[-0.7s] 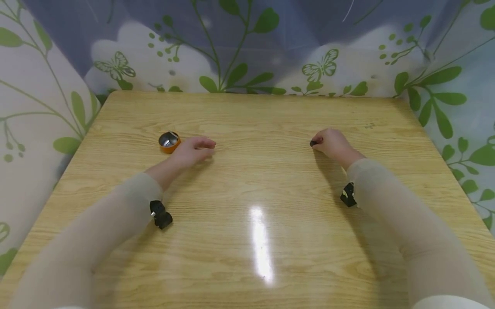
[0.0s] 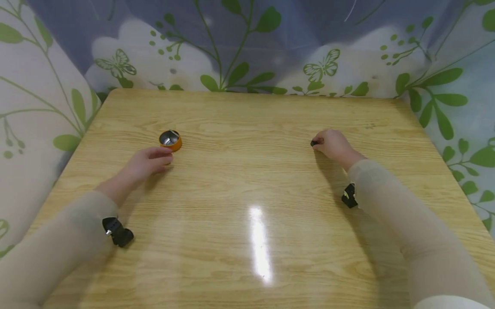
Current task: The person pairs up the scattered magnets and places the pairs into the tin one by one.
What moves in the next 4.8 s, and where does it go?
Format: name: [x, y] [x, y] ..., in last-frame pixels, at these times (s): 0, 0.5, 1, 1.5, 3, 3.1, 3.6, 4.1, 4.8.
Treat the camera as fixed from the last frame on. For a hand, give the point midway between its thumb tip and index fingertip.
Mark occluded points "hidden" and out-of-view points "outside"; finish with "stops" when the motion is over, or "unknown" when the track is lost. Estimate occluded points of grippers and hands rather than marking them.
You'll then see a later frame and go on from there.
pair of dark round magnets: [313, 143] [313, 143] [314, 144] [313, 144] [306, 144] [305, 144] [305, 141] [296, 141] [278, 144]
left hand: [177, 154] [176, 139] [180, 139] stops
right hand: [310, 145] [311, 145] [311, 145] [313, 144] [307, 146] [306, 145] [306, 143] [296, 138] [280, 141]

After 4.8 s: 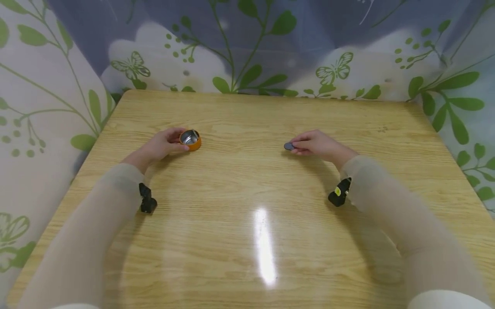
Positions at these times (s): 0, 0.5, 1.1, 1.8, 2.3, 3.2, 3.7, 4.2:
pair of dark round magnets: [289, 146] [274, 143] [254, 143] [238, 141] [213, 135] hidden hidden hidden
right hand: [291, 143] [277, 140] [256, 141] [240, 138] [217, 134] [197, 135] [206, 136] [239, 140]

